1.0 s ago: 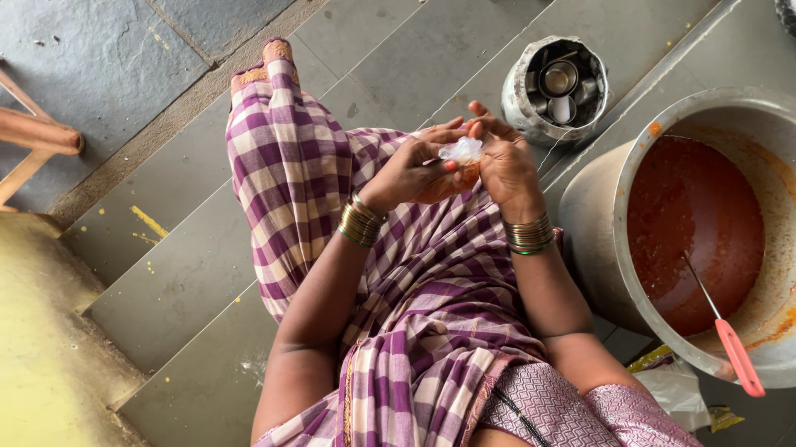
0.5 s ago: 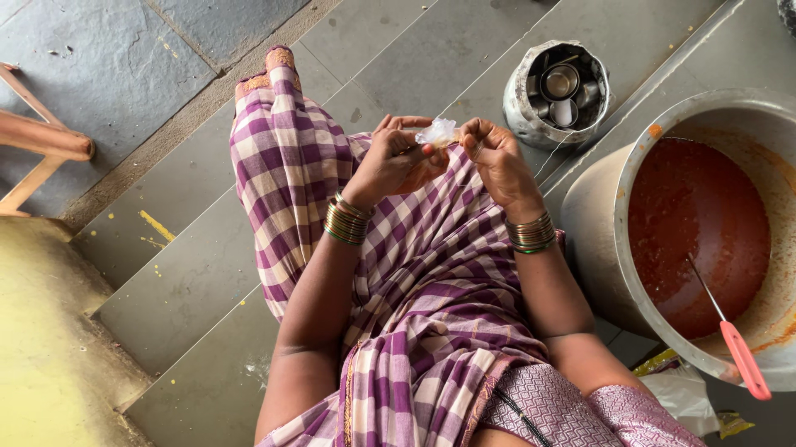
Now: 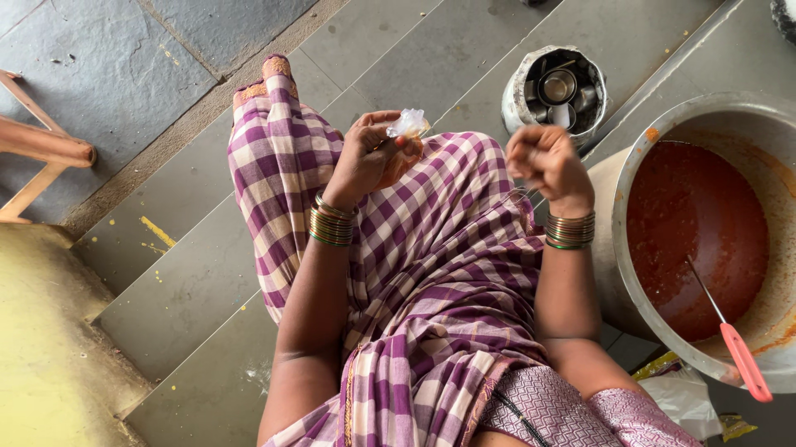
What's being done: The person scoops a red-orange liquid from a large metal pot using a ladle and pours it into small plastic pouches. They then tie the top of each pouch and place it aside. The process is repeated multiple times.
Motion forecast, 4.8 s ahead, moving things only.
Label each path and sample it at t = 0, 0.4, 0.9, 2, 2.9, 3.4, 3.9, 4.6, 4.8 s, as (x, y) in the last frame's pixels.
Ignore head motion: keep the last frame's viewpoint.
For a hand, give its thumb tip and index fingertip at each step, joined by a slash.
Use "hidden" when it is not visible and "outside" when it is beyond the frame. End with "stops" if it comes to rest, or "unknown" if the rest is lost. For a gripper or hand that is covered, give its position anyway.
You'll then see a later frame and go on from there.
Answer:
small plastic pouch of orange liquid: (405, 134) (433, 176) (448, 167) (480, 174) (483, 185) (461, 198) (438, 205) (438, 134) (431, 209)
left hand: (406, 139)/(415, 141) (437, 187)/(436, 176) (447, 162)/(447, 156) (448, 158)/(446, 159) (445, 173)/(445, 170) (434, 177)/(434, 173) (421, 176)/(431, 164) (426, 166)/(431, 164) (417, 183)/(426, 178)
right hand: (512, 143)/(510, 152) (496, 110)/(493, 116) (481, 144)/(476, 144) (460, 168)/(453, 164) (441, 189)/(434, 194) (449, 182)/(448, 188) (464, 181)/(460, 190) (417, 222)/(420, 232) (464, 194)/(457, 197)

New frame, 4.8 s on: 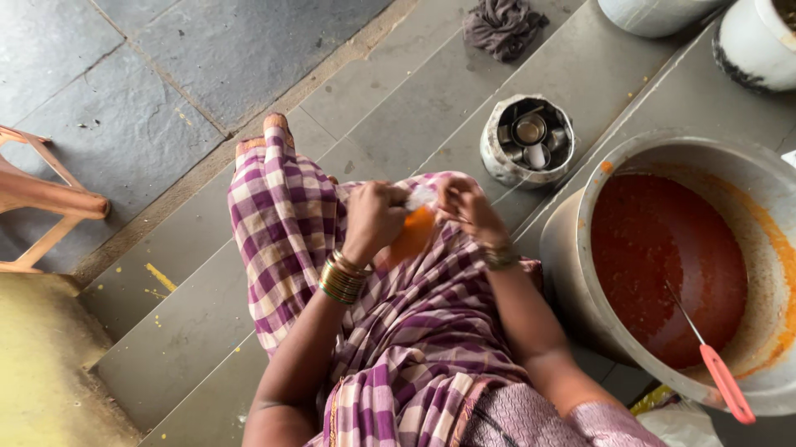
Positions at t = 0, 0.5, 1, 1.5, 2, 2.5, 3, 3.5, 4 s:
small plastic pouch of orange liquid: (412, 228) (402, 216) (376, 182) (387, 159) (412, 157) (454, 182) (465, 219) (473, 237) (457, 246)
left hand: (398, 205)/(405, 200) (387, 208)/(400, 200) (393, 196)/(400, 195) (395, 191)/(402, 185) (409, 193)/(414, 187) (428, 198)/(431, 192) (426, 215)/(429, 211) (430, 221)/(440, 211) (428, 225)/(433, 215)
right hand: (447, 216)/(440, 219) (445, 211)/(434, 214) (439, 226)/(440, 236) (427, 239)/(423, 250) (415, 253)/(416, 256) (415, 247)/(415, 255) (414, 245)/(412, 244) (425, 229)/(422, 238) (432, 222)/(433, 226)

